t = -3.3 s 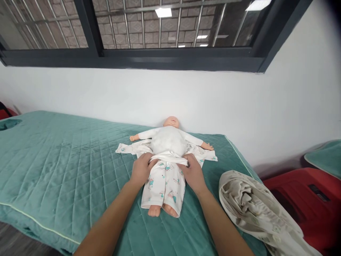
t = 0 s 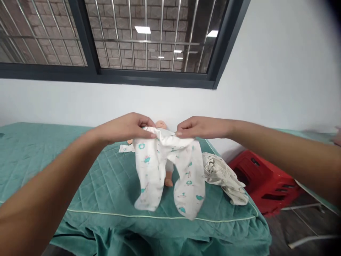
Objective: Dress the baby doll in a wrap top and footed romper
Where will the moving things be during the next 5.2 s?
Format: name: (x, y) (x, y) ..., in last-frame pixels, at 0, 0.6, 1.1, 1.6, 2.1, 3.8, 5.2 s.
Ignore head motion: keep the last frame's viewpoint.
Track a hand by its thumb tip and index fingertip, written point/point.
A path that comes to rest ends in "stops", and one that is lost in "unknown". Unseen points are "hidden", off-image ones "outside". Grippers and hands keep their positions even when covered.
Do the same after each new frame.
baby doll with white cloth body: (168, 169) (168, 169) (168, 169) (168, 169) (159, 141) (103, 140) (103, 140)
white baby pants with teal print: (168, 156) (168, 156) (147, 133) (135, 180) (135, 180) (132, 174) (150, 176)
white baby top with teal print: (127, 148) (127, 148) (127, 148) (127, 148) (127, 148) (141, 142) (167, 161)
left hand: (156, 137)/(157, 134) (158, 141)/(150, 139) (130, 90)/(120, 99) (136, 141)/(134, 149) (157, 143)/(157, 148) (129, 163)/(129, 163) (195, 188)/(202, 177)
right hand: (178, 134)/(180, 142) (176, 134)/(174, 137) (171, 101)/(159, 107) (163, 162)/(158, 159) (162, 127)/(169, 124) (154, 137)/(158, 139) (168, 181)/(165, 173)

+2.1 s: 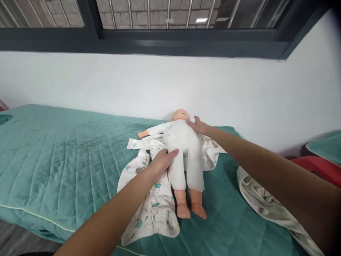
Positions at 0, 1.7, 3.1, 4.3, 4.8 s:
baby doll with white cloth body: (183, 142) (106, 135) stops
white baby pants with teal print: (151, 206) (142, 202) outside hidden hidden
white baby top with teal print: (209, 152) (184, 152) (206, 187) hidden hidden
left hand: (182, 148)/(179, 152) (138, 180)/(138, 175) outside unknown
right hand: (185, 121)/(194, 116) (174, 135)/(179, 137) (214, 244)/(202, 214) (211, 208)/(203, 190) unknown

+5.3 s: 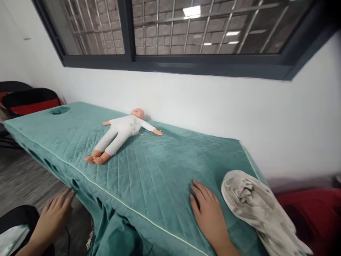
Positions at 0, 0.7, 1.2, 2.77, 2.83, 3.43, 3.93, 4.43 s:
cream wrap top: (244, 193) (244, 193) (240, 192) (177, 166) (178, 166) (178, 166) (182, 169) (158, 175)
cream printed footed romper: (282, 235) (282, 235) outside (230, 166) (232, 169) (245, 190) (249, 193) (253, 196)
left hand: (79, 201)/(84, 192) (175, 180)/(179, 171) (178, 168)/(181, 165) (159, 151)/(163, 149) (160, 151)/(162, 149) (162, 153)/(164, 150) (165, 158)/(167, 157) (171, 131)/(174, 129)
right hand: (192, 196)/(189, 186) (188, 231)/(189, 208) (248, 197)/(261, 191) (225, 164)/(215, 160) unknown

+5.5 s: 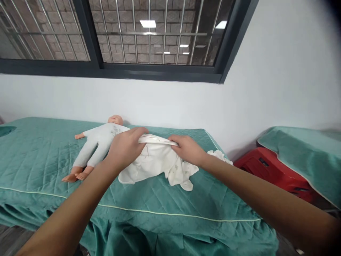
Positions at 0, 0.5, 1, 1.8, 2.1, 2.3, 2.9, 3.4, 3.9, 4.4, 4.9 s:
cream wrap top: (156, 159) (161, 152) (157, 165) (158, 161) (161, 157) (162, 150) stops
left hand: (141, 140)/(147, 134) (121, 139)/(123, 135) (148, 153)/(149, 152) (149, 148)/(146, 141) (149, 146)/(150, 136) (155, 141)/(152, 132) (156, 141)/(151, 134) (160, 143)/(158, 141) (160, 143)/(157, 138) (158, 154)/(155, 150) (158, 159)/(156, 165)
right hand: (172, 145)/(166, 146) (204, 132)/(197, 132) (166, 157)/(162, 152) (168, 150)/(169, 142) (168, 145)/(171, 142) (169, 142)/(171, 141) (168, 143)/(171, 138) (162, 144)/(163, 140) (162, 142)/(167, 138) (166, 163)/(164, 156) (188, 148)/(189, 149)

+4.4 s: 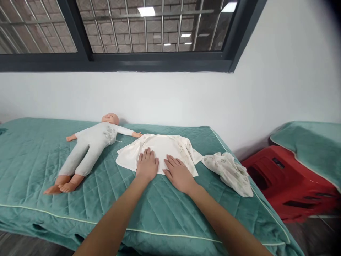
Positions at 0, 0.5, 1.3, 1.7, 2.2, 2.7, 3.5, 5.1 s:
left hand: (156, 158)/(154, 152) (157, 164)/(155, 170) (157, 162)/(154, 170) (172, 163)/(169, 168) (187, 163)/(187, 166) (197, 168)/(197, 164) (203, 173)/(200, 174) (131, 149)/(128, 150)
right hand: (166, 169)/(164, 160) (192, 150)/(192, 151) (206, 140)/(211, 138) (178, 149)/(176, 144) (184, 142)/(184, 144) (192, 140)/(193, 139) (189, 144)/(188, 140) (141, 138)/(143, 139)

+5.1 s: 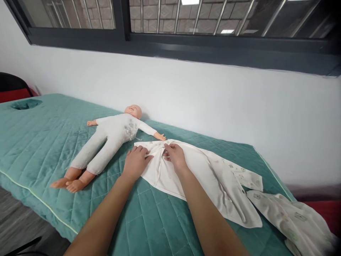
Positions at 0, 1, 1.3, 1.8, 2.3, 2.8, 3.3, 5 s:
cream wrap top: (197, 174) (205, 176) (207, 176) (196, 176) (200, 174) (198, 172) (188, 173) (188, 173)
left hand: (151, 154)/(147, 155) (184, 198)/(194, 195) (184, 195)/(194, 190) (164, 171)/(165, 168) (164, 175)/(168, 167) (151, 170)/(152, 160) (170, 186)/(181, 179) unknown
right hand: (165, 144)/(167, 146) (189, 144)/(187, 148) (192, 141)/(185, 145) (184, 142)/(183, 139) (175, 151)/(171, 151) (168, 153)/(174, 141) (172, 169)/(173, 154) (130, 107)/(134, 106)

